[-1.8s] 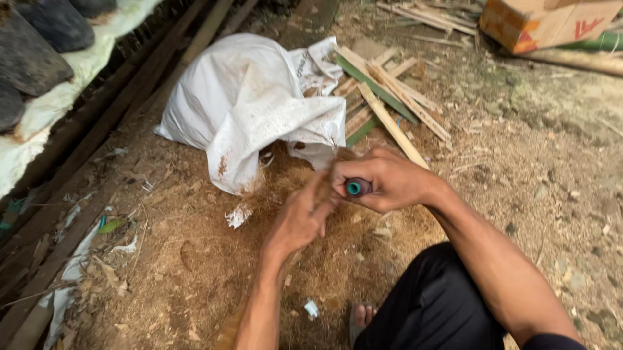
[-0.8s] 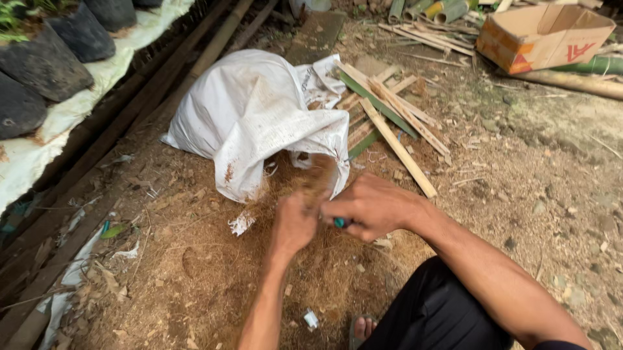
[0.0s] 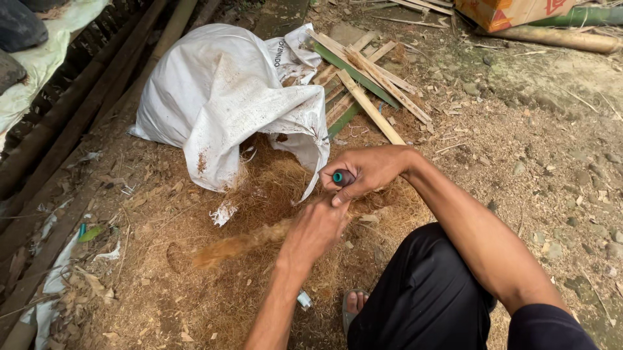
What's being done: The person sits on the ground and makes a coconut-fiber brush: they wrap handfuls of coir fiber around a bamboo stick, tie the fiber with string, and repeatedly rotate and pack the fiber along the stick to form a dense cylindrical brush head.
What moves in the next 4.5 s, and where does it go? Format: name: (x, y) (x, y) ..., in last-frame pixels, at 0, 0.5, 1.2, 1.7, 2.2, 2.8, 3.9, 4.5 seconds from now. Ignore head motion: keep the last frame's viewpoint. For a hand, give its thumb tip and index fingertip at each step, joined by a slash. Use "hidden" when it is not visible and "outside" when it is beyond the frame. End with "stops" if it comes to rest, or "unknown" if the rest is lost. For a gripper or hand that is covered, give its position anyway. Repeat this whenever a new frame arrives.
coir-wrapped bamboo stick: (297, 227) (328, 225) (321, 201) (321, 201) (322, 198) (326, 200) (303, 187) (339, 211)
dark string spool with teal core: (343, 178) (339, 172) (348, 174) (337, 166) (320, 160) (317, 185) hidden hidden
left hand: (341, 213)/(339, 203) (365, 225)/(368, 209) (304, 174)/(286, 155) (322, 178)/(301, 162) (327, 176)/(303, 170) (340, 188)/(294, 164) (304, 172)/(282, 160) (349, 192)/(337, 172)
right hand: (339, 205)/(348, 194) (329, 200)/(342, 190) (338, 183)/(348, 185) (340, 181)/(342, 167) (321, 172)/(312, 159) (320, 187)/(316, 183) (309, 255)/(315, 266) (284, 311)/(282, 297)

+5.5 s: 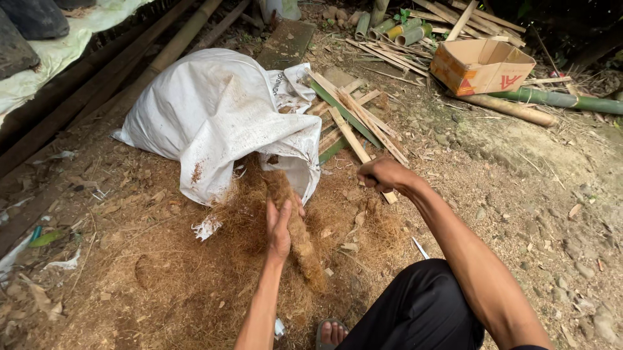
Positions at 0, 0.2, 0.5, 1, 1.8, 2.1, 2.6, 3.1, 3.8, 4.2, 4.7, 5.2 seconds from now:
coir-wrapped bamboo stick: (295, 228) (289, 226) (306, 224) (306, 221) (280, 211) (287, 195) (292, 215) (275, 206) (275, 201) (286, 201) (262, 172) (251, 170)
dark string spool with teal core: hidden hidden hidden hidden hidden hidden hidden hidden (334, 237) (335, 211) (305, 222) (306, 218)
left hand: (285, 201)/(286, 184) (263, 193)/(282, 188) (301, 202)/(293, 183) (294, 182)/(302, 186) (281, 181)/(275, 165) (285, 187)/(276, 151) (294, 191)/(285, 159) (272, 184)/(275, 176) (281, 183)/(283, 172) (297, 190)/(295, 175) (278, 183)/(268, 161) (273, 185)/(252, 157)
right hand: (363, 171)/(366, 182) (343, 200)/(357, 212) (318, 252)/(327, 251) (332, 237)/(339, 243) (312, 274)/(316, 268) (315, 254)/(324, 251) (333, 232)/(339, 233) (304, 261)/(309, 256) (317, 239)/(327, 246) (317, 214)/(327, 225) (289, 229)/(297, 236) (290, 228)/(293, 234)

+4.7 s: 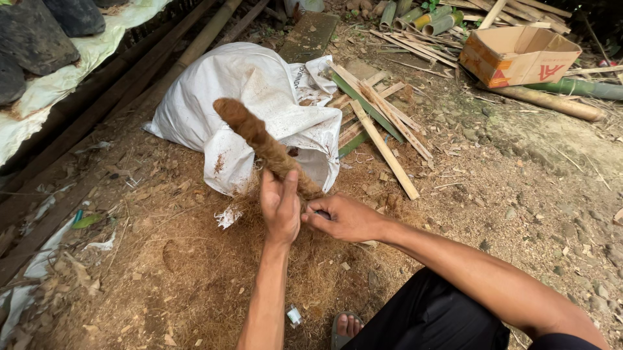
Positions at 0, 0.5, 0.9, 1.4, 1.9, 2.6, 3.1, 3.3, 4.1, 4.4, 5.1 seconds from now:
coir-wrapped bamboo stick: (280, 163) (270, 161) (247, 167) (283, 214) (259, 176) (290, 199) (290, 182) (314, 192) (321, 196) (310, 195) (313, 198)
dark string spool with teal core: (322, 214) (323, 210) (324, 226) (341, 177) (346, 196) (350, 174) (329, 201) (329, 214) (338, 220) (337, 218) (330, 197)
left hand: (295, 174)/(286, 152) (290, 176)/(271, 148) (270, 167)/(277, 161) (250, 163)/(262, 157) (285, 186)/(254, 167) (263, 175)/(297, 174) (292, 185)/(290, 176) (317, 187)/(312, 183) (302, 210)/(312, 185) (318, 204)/(315, 201) (312, 205)/(319, 199)
right hand: (306, 220)/(314, 228) (307, 219)/(310, 226) (308, 235)/(317, 234) (329, 182)/(329, 192) (328, 204)/(340, 213) (336, 165)/(341, 174) (316, 211)/(321, 214) (318, 226)/(320, 223) (326, 226)/(328, 226) (325, 223)/(324, 224) (315, 199)/(306, 190)

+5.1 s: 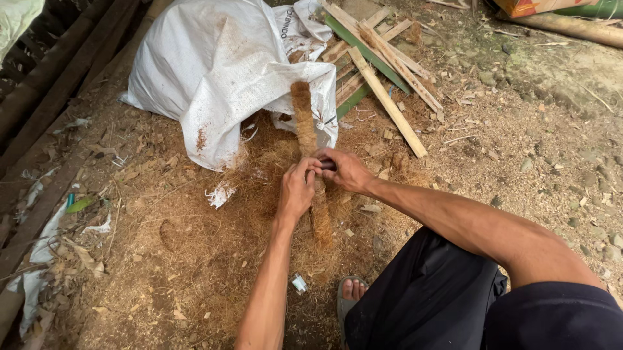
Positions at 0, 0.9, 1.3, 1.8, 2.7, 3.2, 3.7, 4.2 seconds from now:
coir-wrapped bamboo stick: (311, 165) (311, 165) (314, 169) (223, 141) (233, 135) (252, 176) (199, 162) (153, 164)
left hand: (312, 173)/(318, 166) (314, 174)/(313, 162) (318, 159)/(306, 154) (227, 128)/(233, 121) (237, 134)/(248, 120) (215, 155)/(241, 142) (144, 157)/(166, 142) (142, 157)/(166, 145)
right hand: (312, 168)/(302, 159) (320, 180)/(306, 165) (326, 178)/(310, 166) (355, 210)/(353, 219) outside (392, 58)/(377, 55) (299, 256)/(302, 258) (333, 174)/(338, 175)

